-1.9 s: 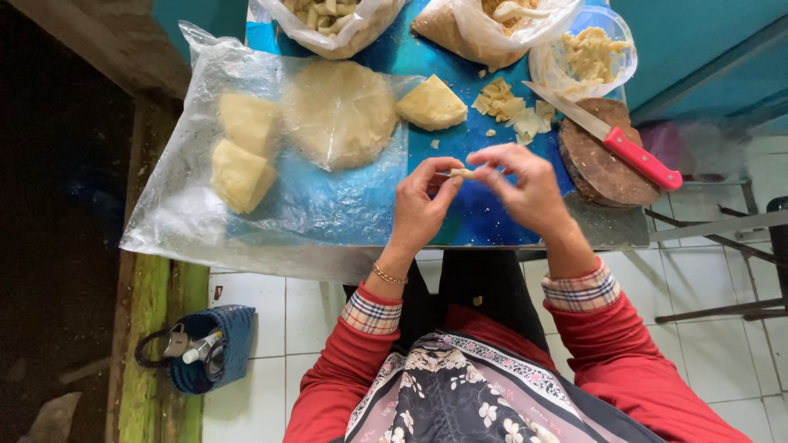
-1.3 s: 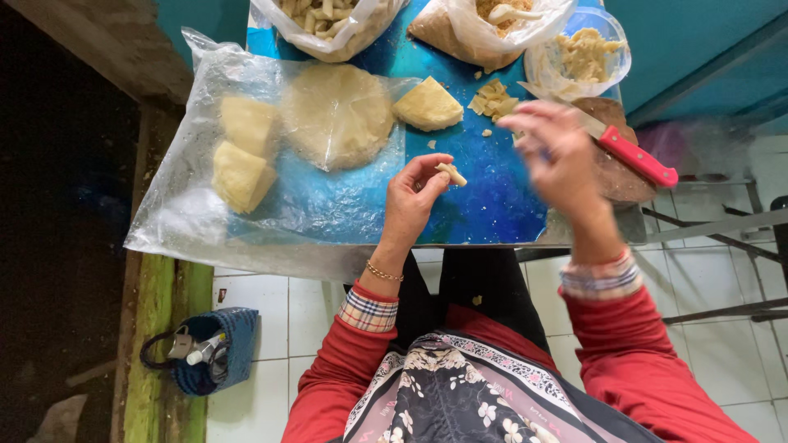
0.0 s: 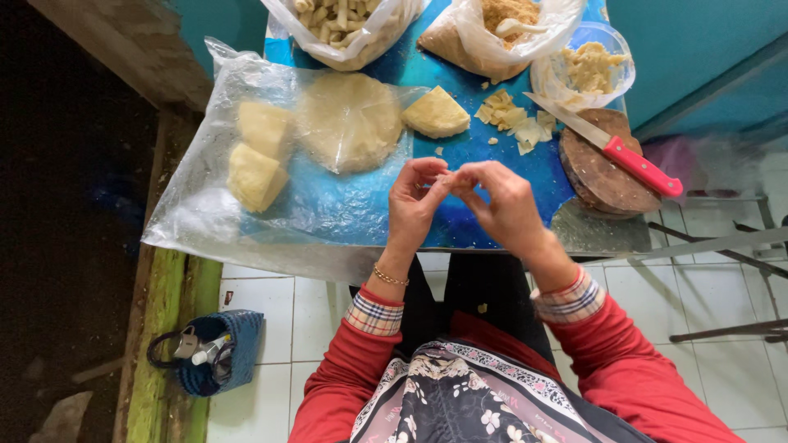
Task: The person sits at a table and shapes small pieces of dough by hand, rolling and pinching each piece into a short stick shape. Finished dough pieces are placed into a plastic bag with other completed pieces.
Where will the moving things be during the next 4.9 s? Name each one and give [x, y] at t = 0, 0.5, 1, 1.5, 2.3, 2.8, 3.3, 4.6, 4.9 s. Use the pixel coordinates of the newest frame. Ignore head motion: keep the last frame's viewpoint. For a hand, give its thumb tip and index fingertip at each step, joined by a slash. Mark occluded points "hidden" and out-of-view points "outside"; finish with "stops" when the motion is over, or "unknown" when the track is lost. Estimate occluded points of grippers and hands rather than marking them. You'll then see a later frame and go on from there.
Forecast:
thin wedge-shaped stack of dough wrappers: hidden hidden [436, 100] [489, 71] [473, 224] [428, 221] [448, 223] [467, 236] [476, 246]
torn thin dough wrapper: hidden hidden hidden hidden [507, 201] [481, 177] [482, 178] stops
left hand: [449, 174]/[443, 156] [424, 162]/[420, 141] [444, 168]/[444, 151] [443, 144]/[442, 114] [455, 222]/[468, 212] [409, 225]/[419, 214] [420, 226]/[437, 218] [460, 247]/[467, 240] [456, 250]/[461, 244]
right hand: [458, 178]/[463, 166] [421, 19]/[423, 16] [445, 98]/[448, 92] [499, 62]/[493, 65] [520, 178]/[513, 179] [490, 202]/[474, 182] [504, 201]/[492, 185] [484, 252]/[489, 239] [504, 232]/[495, 227]

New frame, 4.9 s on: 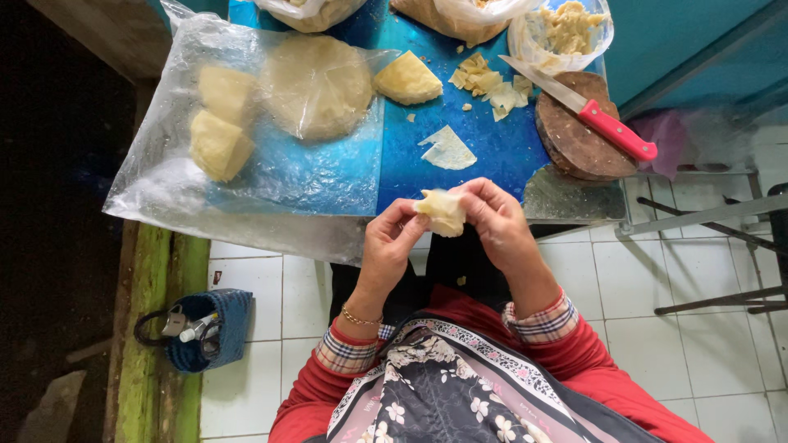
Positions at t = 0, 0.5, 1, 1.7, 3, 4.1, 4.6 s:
thin wedge-shaped stack of dough wrappers: [440, 212] [393, 203] [398, 202] [419, 198] [382, 194] [396, 173] [356, 119]
thin triangular dough wrapper: hidden [504, 170] [438, 180] [447, 182] stops
thin triangular dough wrapper: hidden hidden hidden hidden [542, 135] hidden [489, 134]
small dough wrapper scrap: [504, 98] [504, 98] [504, 98] [504, 98] [504, 98] [504, 98] [505, 82]
left hand: [420, 216]/[425, 211] [367, 205]/[367, 199] [379, 205]/[377, 201] [423, 208]/[421, 202] [368, 192]/[364, 189] [381, 175]/[382, 171] [338, 106]/[334, 89]
right hand: [466, 196]/[457, 192] [512, 165]/[518, 156] [444, 202]/[442, 192] [437, 219]/[438, 202] [540, 140]/[537, 129] [469, 141]/[464, 127] [512, 73]/[513, 70]

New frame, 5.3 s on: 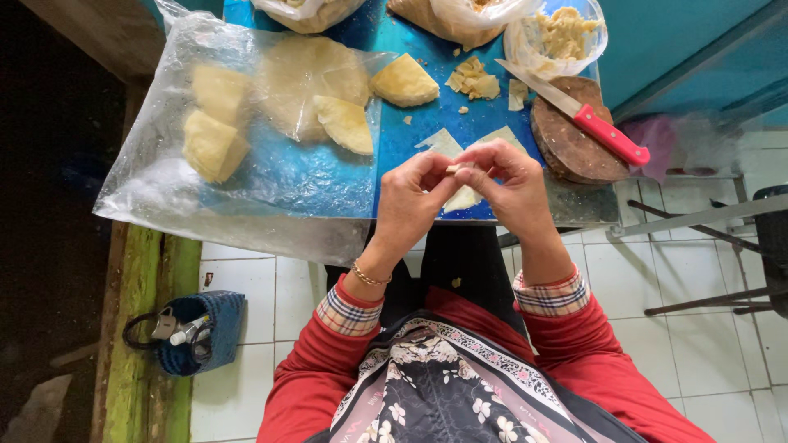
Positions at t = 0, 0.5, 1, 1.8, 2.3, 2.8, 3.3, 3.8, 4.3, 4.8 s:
small dough wrapper scrap: [454, 169] [467, 157] [473, 132] [480, 99] [456, 134] [435, 143] hidden hidden hidden hidden
left hand: [461, 176]/[454, 171] [469, 158]/[469, 161] [490, 68]/[487, 62] [472, 96]/[470, 93] [445, 133]/[444, 122] [430, 159]/[428, 154] [429, 158]/[426, 155] [422, 154]/[421, 148] [430, 159]/[432, 146] [426, 161]/[428, 151]
right hand: [462, 172]/[465, 159] [482, 146]/[491, 145] [527, 131]/[526, 129] [472, 117]/[475, 105] [472, 137]/[475, 118] [444, 132]/[441, 118] [477, 111]/[470, 104] [545, 71]/[553, 58] [498, 117]/[470, 106] [479, 135]/[454, 128]

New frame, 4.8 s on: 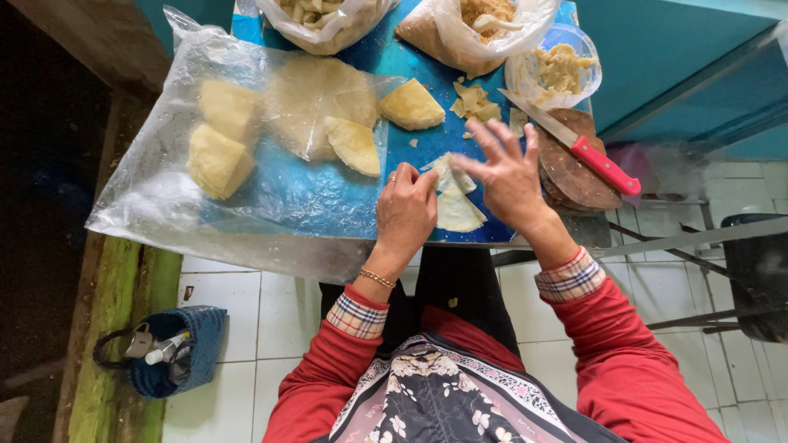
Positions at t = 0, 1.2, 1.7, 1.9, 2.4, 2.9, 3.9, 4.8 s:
white plastic spoon: [489, 23] [495, 5] [498, 14] [481, 17] [485, 97] [465, 174] hidden hidden
left hand: [432, 187]/[435, 177] [448, 232]/[450, 223] [442, 212]/[443, 206] [431, 177]/[433, 167] [418, 166]/[423, 160] [432, 185]/[447, 178] [425, 172]/[422, 165] [435, 174]/[429, 172]
right hand: [483, 164]/[459, 156] [524, 4]/[521, 5] [510, 12]/[502, 12] [503, 5]/[497, 7] [510, 92]/[508, 91] [484, 174]/[480, 167] unknown

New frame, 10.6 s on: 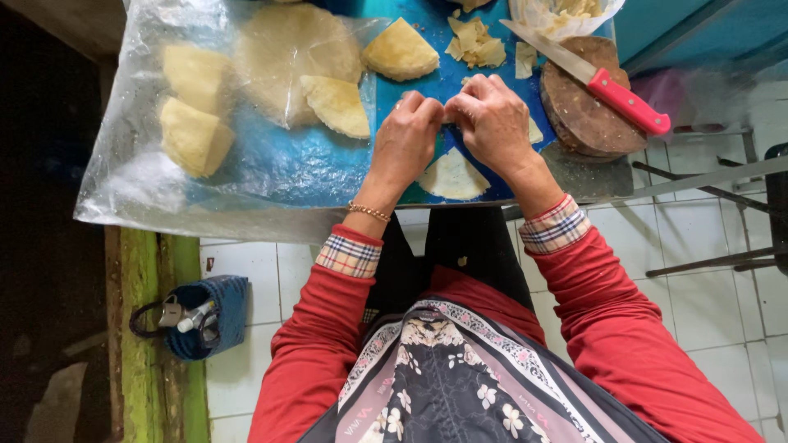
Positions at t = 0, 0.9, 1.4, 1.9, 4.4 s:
torn thin dough wrapper: [446, 114] [441, 110] [417, 149] [365, 142] hidden
left hand: [438, 119]/[437, 116] [432, 101]/[430, 110] [418, 156]/[411, 133] [365, 149]/[358, 133] [342, 20]/[342, 25]
right hand: [451, 113]/[451, 112] [442, 119]/[448, 104] [427, 150]/[429, 138] [513, 61]/[529, 21] [558, 48]/[568, 32]

